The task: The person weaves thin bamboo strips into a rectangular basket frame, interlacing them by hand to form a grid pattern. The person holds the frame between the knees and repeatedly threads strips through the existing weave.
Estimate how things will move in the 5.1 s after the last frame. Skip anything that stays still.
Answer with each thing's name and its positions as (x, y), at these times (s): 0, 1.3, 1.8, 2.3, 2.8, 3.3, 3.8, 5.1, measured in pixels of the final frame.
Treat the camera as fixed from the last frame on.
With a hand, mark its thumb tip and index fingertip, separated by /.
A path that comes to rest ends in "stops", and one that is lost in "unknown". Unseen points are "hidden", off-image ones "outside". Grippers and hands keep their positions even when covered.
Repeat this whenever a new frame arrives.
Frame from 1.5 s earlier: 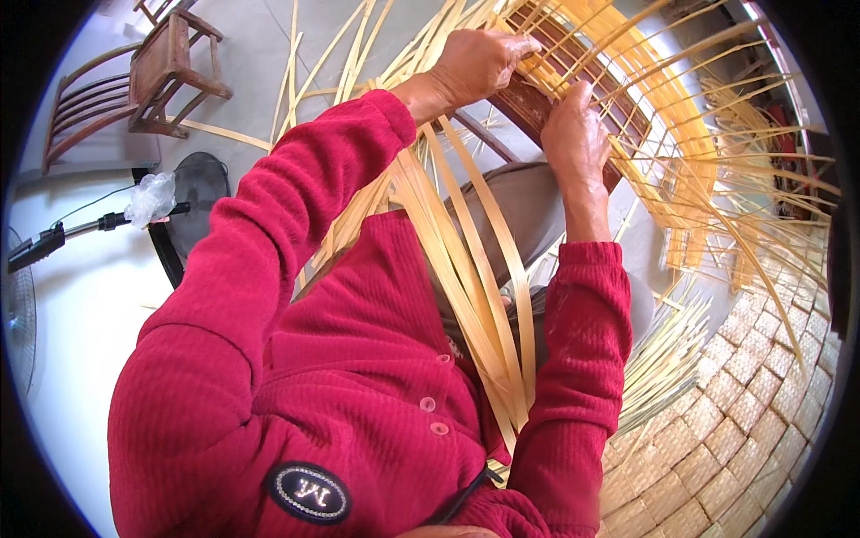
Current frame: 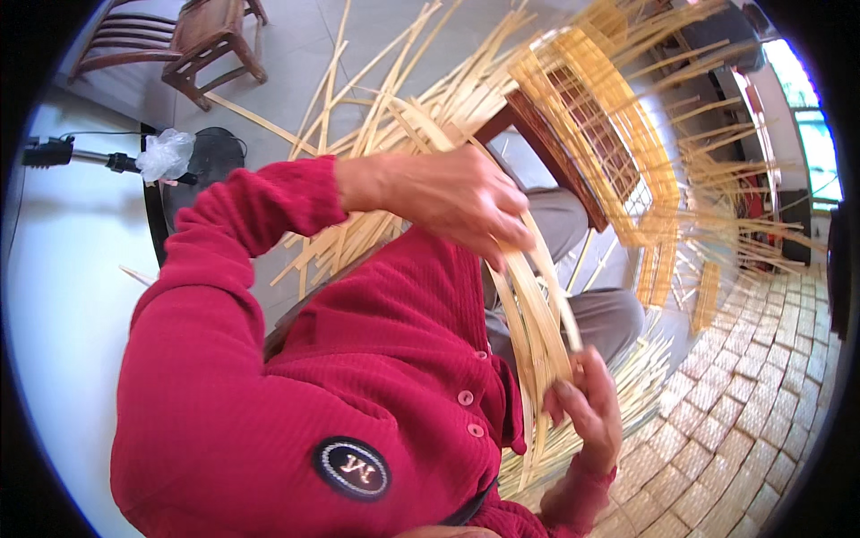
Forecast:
long flat bamboo strip: (544, 262) (626, 267) (611, 248) (620, 262) (633, 290) (617, 267) (445, 319) (512, 364)
long flat yellow bamboo strip: hidden hidden hidden hidden hidden hidden (500, 253) (597, 284)
left hand: (488, 269)/(524, 243) (542, 150)/(529, 141) (586, 217)/(589, 206) (605, 233)/(599, 218) (626, 283)/(619, 261) (594, 225)/(595, 216) (436, 162)/(444, 159) (566, 233)/(560, 210)
right hand: (560, 379)/(561, 373) (653, 343)/(662, 345) (639, 307)/(650, 311) (652, 379)/(661, 388) (640, 343)/(641, 336) (637, 372)/(633, 369) (539, 407)/(534, 387) (643, 455)/(642, 448)

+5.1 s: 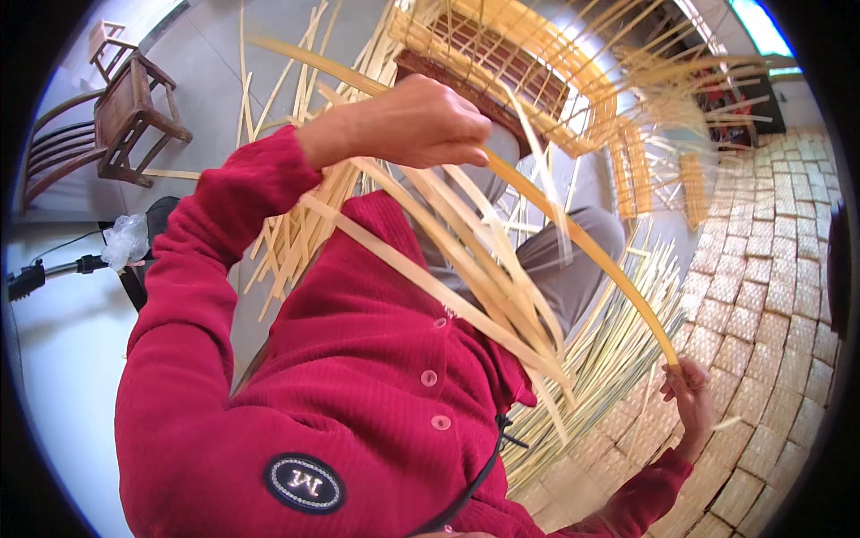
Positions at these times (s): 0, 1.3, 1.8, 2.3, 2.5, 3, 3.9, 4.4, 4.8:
long flat yellow bamboo strip: (551, 208) (726, 303) (740, 338) (700, 251) (682, 247) (675, 264) (704, 255) (670, 171) (643, 160)
left hand: (484, 164)/(473, 145) (574, 115)/(575, 70) (574, 88)/(550, 85) (605, 130)/(620, 64) (605, 119)/(616, 85) (663, 168)/(670, 115) (614, 143)/(617, 142) (583, 125)/(605, 130) (600, 31)/(601, 23)
right hand: (671, 374)/(668, 367) (731, 387)/(727, 389) (777, 375)/(777, 370) (734, 309)/(734, 303) (715, 314)/(714, 306) (692, 335)/(693, 326) (713, 354)/(713, 349) (709, 262)/(709, 252) (679, 254)/(679, 244)

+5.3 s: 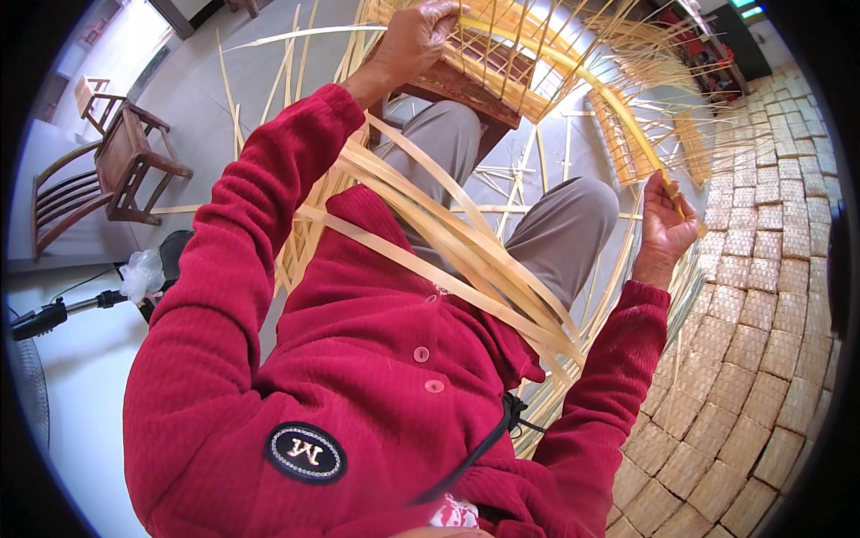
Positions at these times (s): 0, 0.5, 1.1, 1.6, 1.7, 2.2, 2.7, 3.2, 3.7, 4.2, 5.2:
rectangular woven bamboo basket frame: (484, 51) (503, 50) (508, 59) (520, 68) (523, 69) (530, 80) (507, 53) (529, 62) (528, 76) (519, 72) (513, 49)
long flat yellow bamboo strip: (611, 101) (592, 93) (571, 99) (579, 114) (578, 112) (558, 108) (550, 107) (552, 98) (544, 103) (534, 102) (518, 82)
left hand: (457, 20)/(468, 4) (473, 21)/(466, 15) (447, 40)/(452, 34) (454, 50)/(461, 49) (453, 51)/(460, 49) (446, 54)/(463, 49) (453, 60)/(456, 47) (524, 96)/(540, 76) (526, 106)/(528, 94) (514, 98)/(524, 91) (493, 76)/(497, 69)
right hand: (683, 200)/(678, 187) (680, 205)/(676, 192) (668, 198)/(662, 186) (655, 193)/(639, 187) (640, 175)/(622, 179) (566, 114)/(566, 117) (565, 118)/(565, 123) (550, 109)/(549, 110) (543, 106)/(542, 99) (531, 96)/(547, 100) (515, 78)/(519, 77)

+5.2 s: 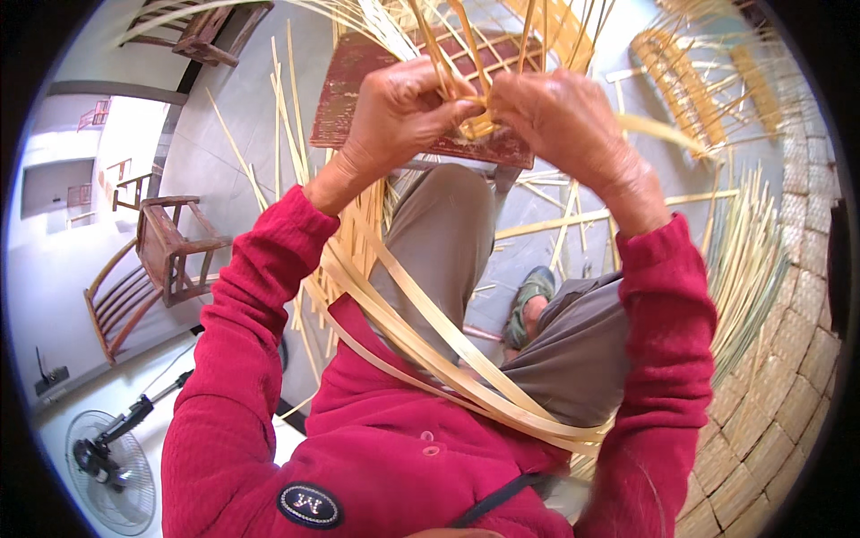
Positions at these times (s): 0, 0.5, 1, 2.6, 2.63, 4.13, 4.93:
rectangular woven bamboo basket frame: (490, 47) (475, 23) (446, 17) (480, 29) (481, 27) (462, 39) (433, 58)
long flat yellow bamboo strip: (511, 108) (568, 100) (595, 227) (631, 160) (633, 164) (595, 95) (573, 104)
left hand: (469, 110)/(472, 94) (471, 111)/(464, 101) (484, 103)/(479, 96) (486, 93)/(477, 91) (486, 92)/(477, 90) (412, 105)/(409, 101) (398, 132)/(377, 111)
right hand: (502, 105)/(509, 99) (599, 105)/(592, 88) (477, 93)/(478, 40) (635, 155)/(617, 138) (630, 152)/(613, 137) (594, 92)/(587, 79) (571, 107)/(562, 100)

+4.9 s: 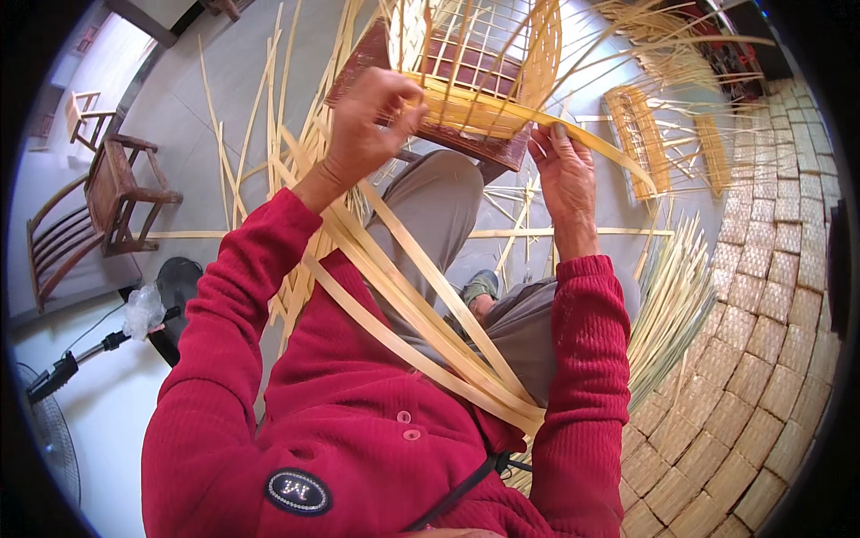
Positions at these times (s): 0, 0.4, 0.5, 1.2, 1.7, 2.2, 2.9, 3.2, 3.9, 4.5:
rectangular woven bamboo basket frame: (473, 61) (478, 46) (481, 45) (487, 35) (486, 48) (485, 46) (476, 60) (476, 63) (458, 74) (485, 41)
long flat yellow bamboo strip: (564, 128) (561, 139) (567, 142) (581, 157) (584, 135) (577, 126) (520, 132) (497, 120) (462, 116) (454, 95)
left hand: (426, 109)/(422, 86) (512, 124)/(531, 110) (516, 125)/(530, 110) (526, 119)/(522, 111) (533, 110)/(529, 102) (527, 109)/(523, 106) (476, 124)/(480, 115) (457, 126)/(467, 118) (433, 118)/(445, 86) (411, 99)/(411, 94)
right hand: (562, 130)/(556, 123) (552, 137)/(544, 130) (551, 137)/(543, 131) (543, 117)/(549, 94) (594, 125)/(573, 117) (562, 137)/(566, 123) (501, 131)/(518, 137) (480, 120)/(501, 121) (470, 114)/(474, 114) (472, 102)/(470, 96)

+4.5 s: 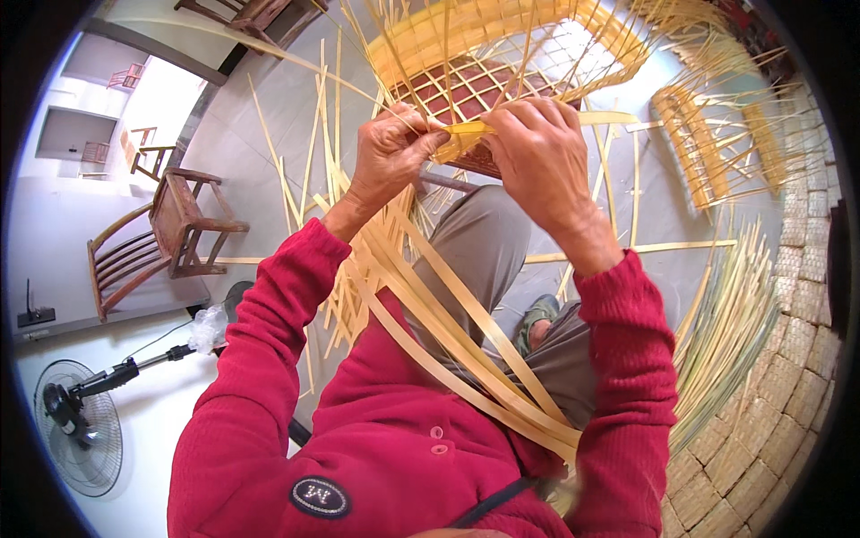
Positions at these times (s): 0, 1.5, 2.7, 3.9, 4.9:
rectangular woven bamboo basket frame: (504, 67) (528, 60) (517, 85) (500, 82) (502, 75)
long flat yellow bamboo strip: (484, 128) (601, 209) (548, 127) (539, 130) (538, 116)
left hand: (445, 135)/(445, 130) (485, 124)/(478, 118) (416, 125)/(411, 124) (494, 143)/(508, 131) (511, 106)/(507, 101)
right hand: (499, 134)/(497, 128) (601, 104)/(601, 98) (601, 122)/(587, 126) (577, 149)/(572, 145) (585, 130)/(568, 120)

